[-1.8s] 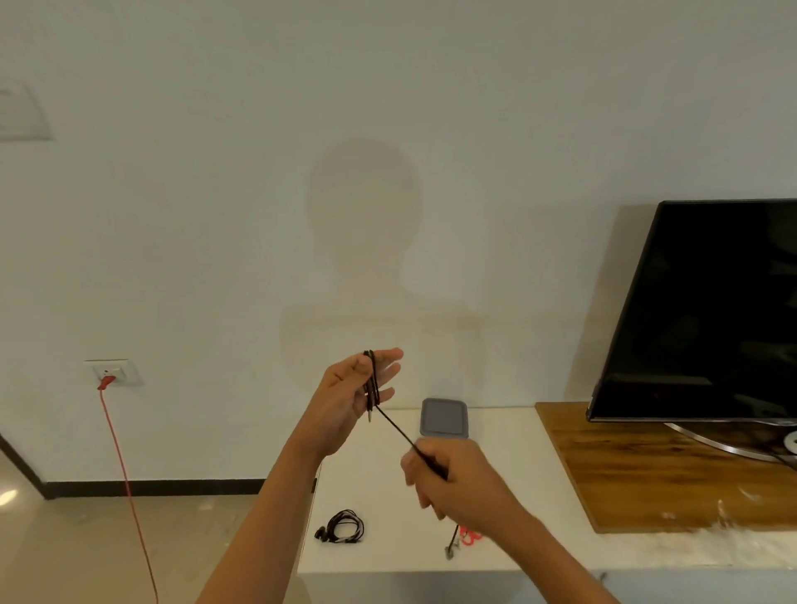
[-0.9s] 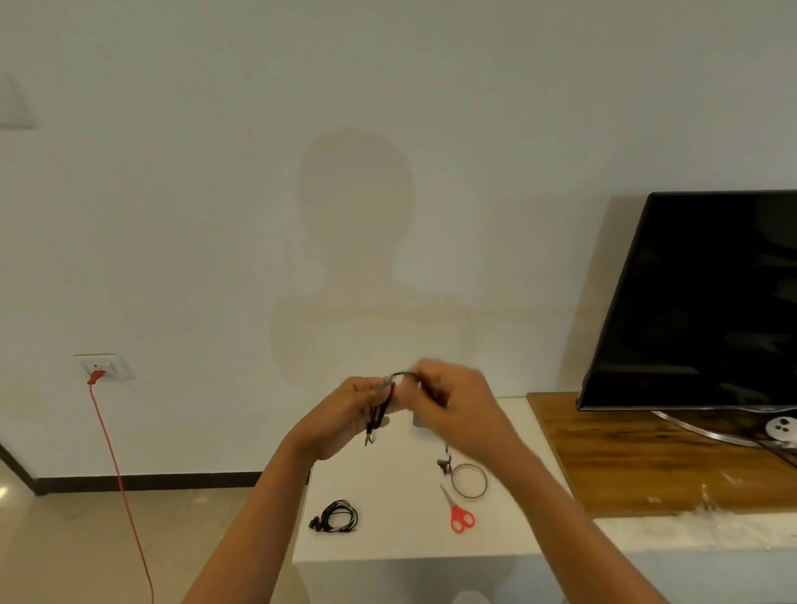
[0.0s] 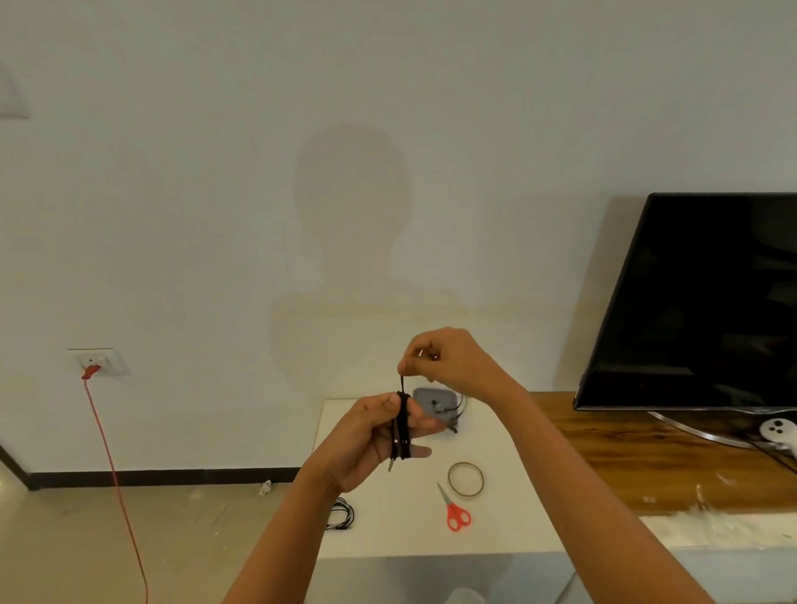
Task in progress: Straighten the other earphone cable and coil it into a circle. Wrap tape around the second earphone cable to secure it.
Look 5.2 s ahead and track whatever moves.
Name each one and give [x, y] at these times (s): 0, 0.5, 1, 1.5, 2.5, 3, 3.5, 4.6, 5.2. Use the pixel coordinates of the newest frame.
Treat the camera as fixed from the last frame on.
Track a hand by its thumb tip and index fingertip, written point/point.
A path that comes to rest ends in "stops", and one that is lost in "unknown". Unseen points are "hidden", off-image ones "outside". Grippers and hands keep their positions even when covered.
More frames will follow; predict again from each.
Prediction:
black wired earphones: [401, 426] [375, 406] [407, 440] [401, 463] [412, 477] [409, 429] [400, 406] [384, 394] [388, 403]
roll of tape: [466, 478] [466, 478] [466, 478] [466, 478] [465, 476] [433, 433] [438, 421] [445, 440] [452, 449]
left hand: [404, 396]/[422, 417] [376, 379]/[397, 392] [413, 409]/[429, 426] [404, 434]/[422, 454] [404, 473]/[405, 473] [404, 415]/[412, 432] [429, 401]/[415, 419] [425, 382]/[395, 411] [429, 391]/[409, 399]
right hand: [400, 365]/[403, 373] [399, 448]/[393, 461] [413, 419]/[411, 411] [413, 439]/[407, 437] [469, 499]/[466, 498] [450, 432]/[439, 437] [438, 416]/[423, 424] [454, 414]/[423, 418] [463, 422]/[432, 444]

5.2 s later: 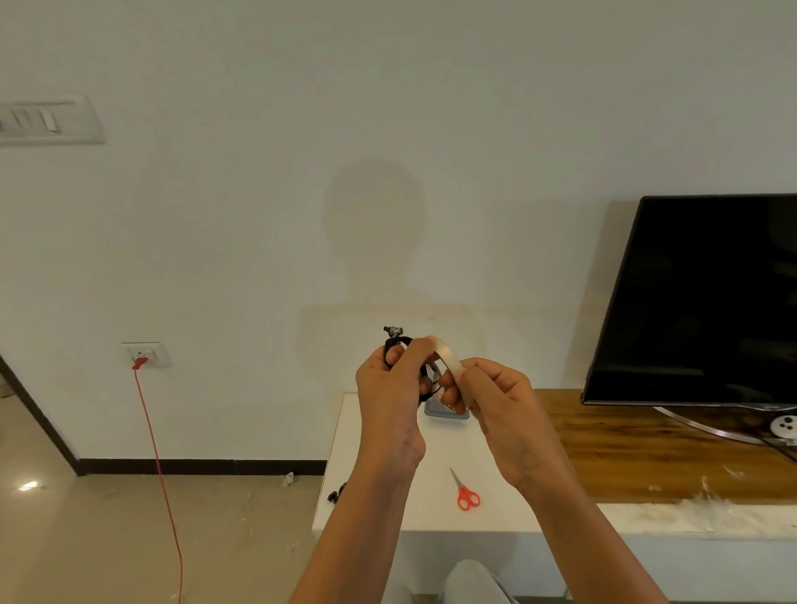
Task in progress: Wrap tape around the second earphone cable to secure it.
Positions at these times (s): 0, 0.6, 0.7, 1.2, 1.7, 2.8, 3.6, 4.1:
black wired earphones: [401, 352] [398, 356] [397, 355] [416, 372] [393, 370] [386, 371] [404, 372] [395, 370]
roll of tape: [447, 371] [446, 379] [445, 378] [457, 390] [439, 390] [434, 391] [446, 401] [444, 398]
left hand: [434, 343]/[418, 350] [429, 345]/[425, 353] [429, 342]/[428, 351] [439, 351]/[444, 375] [419, 351]/[420, 363] [406, 350]/[428, 365] [422, 360]/[435, 379] [417, 359]/[424, 371]
right hand: [459, 366]/[434, 380] [459, 384]/[433, 377] [460, 382]/[433, 380] [459, 383]/[436, 392] [456, 404]/[437, 409] [456, 406]/[437, 420] [461, 405]/[439, 427] [461, 403]/[439, 429]

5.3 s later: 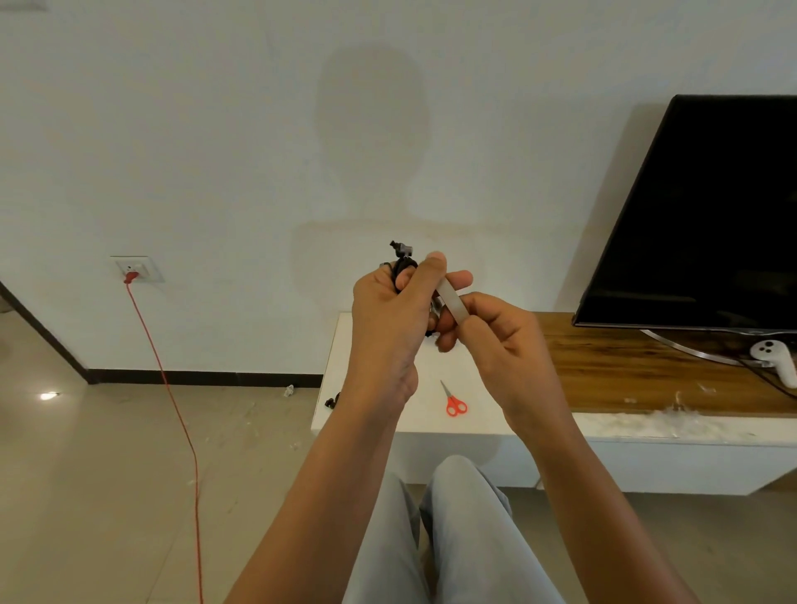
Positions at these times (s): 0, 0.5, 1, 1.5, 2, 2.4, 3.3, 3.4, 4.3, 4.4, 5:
black wired earphones: [403, 268] [403, 270] [394, 261] [394, 264] [393, 266] [404, 263] [393, 267] [396, 267] [395, 269] [395, 267] [361, 279]
left hand: [439, 255]/[444, 281] [437, 256]/[434, 287] [421, 249]/[433, 268] [420, 249]/[431, 270] [422, 251]/[433, 276] [439, 239]/[458, 277] [448, 253]/[452, 302] [449, 255]/[447, 303] [451, 252]/[463, 290] [452, 252]/[461, 293] [413, 254]/[389, 310]
right hand: [458, 311]/[432, 325] [459, 316]/[429, 321] [457, 309]/[432, 320] [457, 317]/[432, 326] [461, 322]/[431, 328] [467, 305]/[438, 320] [456, 307]/[430, 326] [460, 303]/[432, 323] [454, 300]/[431, 321] [454, 302]/[432, 321] [468, 298]/[452, 293]

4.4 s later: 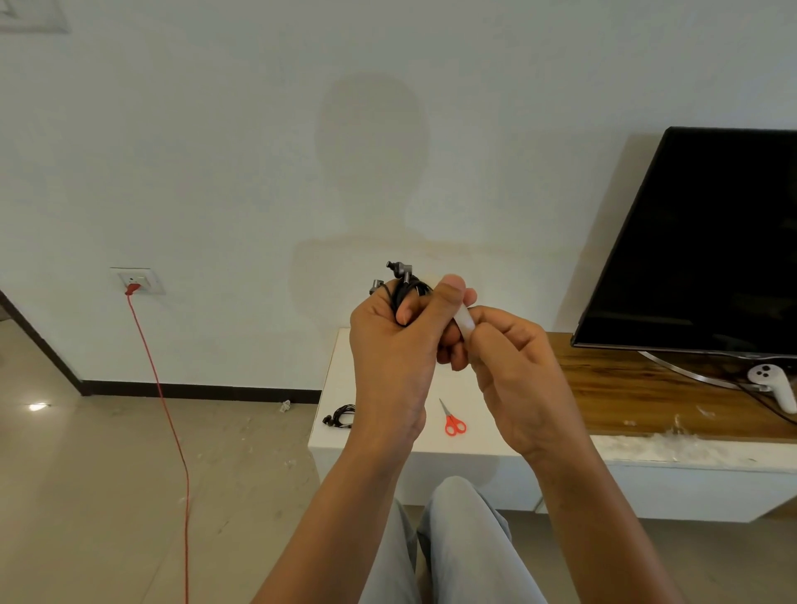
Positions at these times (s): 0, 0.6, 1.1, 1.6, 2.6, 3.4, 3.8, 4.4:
black wired earphones: [403, 290] [369, 300] [422, 319] [413, 323] [419, 331] [419, 331] [421, 326] [425, 325]
roll of tape: [463, 324] [451, 326] [466, 362] [456, 374] [473, 372] [479, 366] [487, 380] [485, 383]
left hand: [460, 276]/[469, 317] [420, 277]/[395, 331] [447, 343]/[452, 354] [434, 356]/[436, 355] [452, 359]/[444, 376] [454, 360]/[417, 379] [462, 331]/[435, 367] [473, 329]/[440, 368]
right hand: [460, 325]/[439, 344] [475, 322]/[458, 317] [466, 333]/[446, 321] [455, 343]/[441, 329] [470, 347]/[455, 336] [490, 341]/[468, 326] [478, 356]/[477, 350] [481, 355]/[481, 347]

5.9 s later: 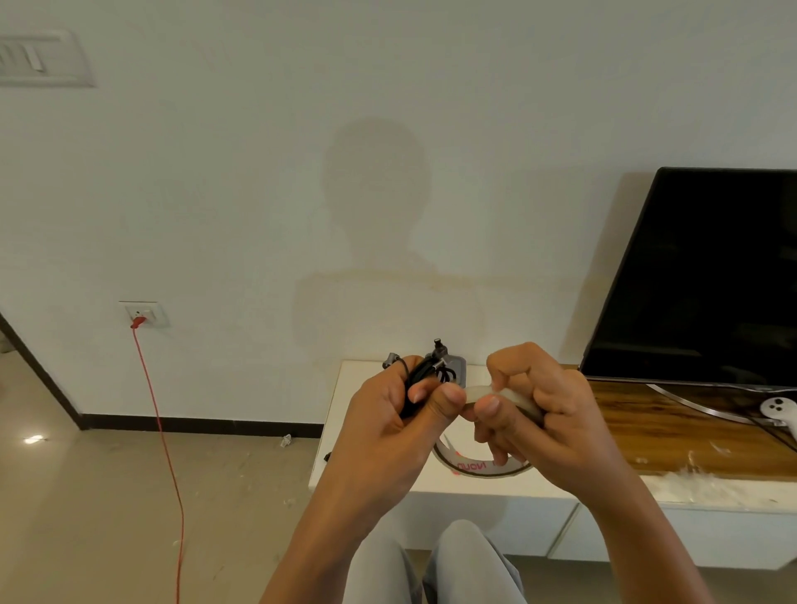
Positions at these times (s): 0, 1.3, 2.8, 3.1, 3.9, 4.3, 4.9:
roll of tape: [486, 431] [471, 409] [462, 419] stops
left hand: [467, 382]/[446, 412] [463, 388]/[438, 400] [463, 395]/[441, 392] [467, 397]/[445, 390] [469, 400]/[448, 392] [460, 392]/[438, 390] [459, 396]/[441, 382]
right hand: [482, 399]/[487, 391] [481, 400]/[464, 410] [467, 409]/[452, 418] [465, 410]/[454, 421] [464, 411]/[455, 422] [465, 412]/[448, 417] [463, 407]/[448, 418]

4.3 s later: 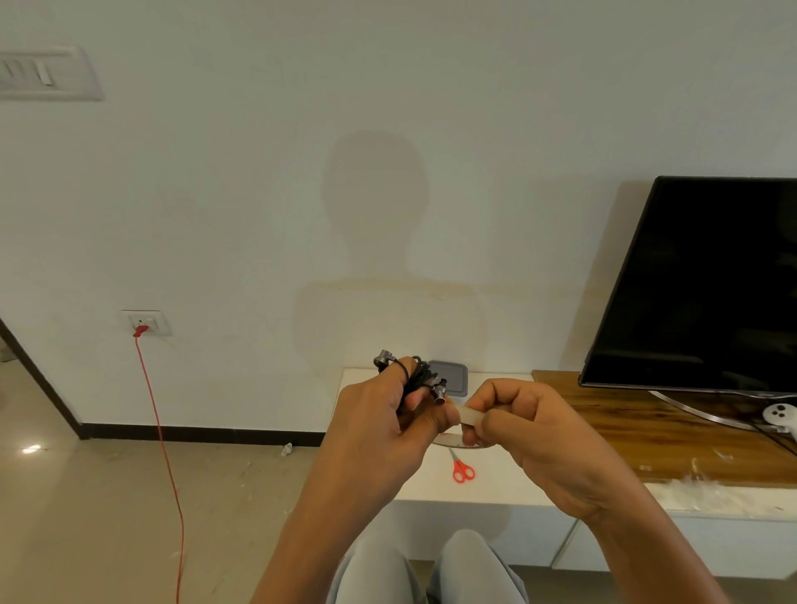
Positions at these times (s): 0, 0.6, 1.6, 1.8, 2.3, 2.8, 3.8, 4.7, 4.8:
left hand: [464, 399]/[443, 397] [463, 403]/[445, 390] [464, 406]/[441, 405] [463, 399]/[442, 397] [457, 397]/[433, 405] [453, 400]/[436, 399] [451, 396]/[415, 409] [464, 411]/[430, 419] [468, 415]/[440, 421]
right hand: [468, 419]/[453, 424] [467, 414]/[452, 425] [474, 423]/[457, 431] [470, 413]/[457, 429] [477, 413]/[460, 422] [483, 428]/[459, 429] [483, 424]/[461, 429] [467, 430]/[461, 420] [466, 430]/[461, 422]

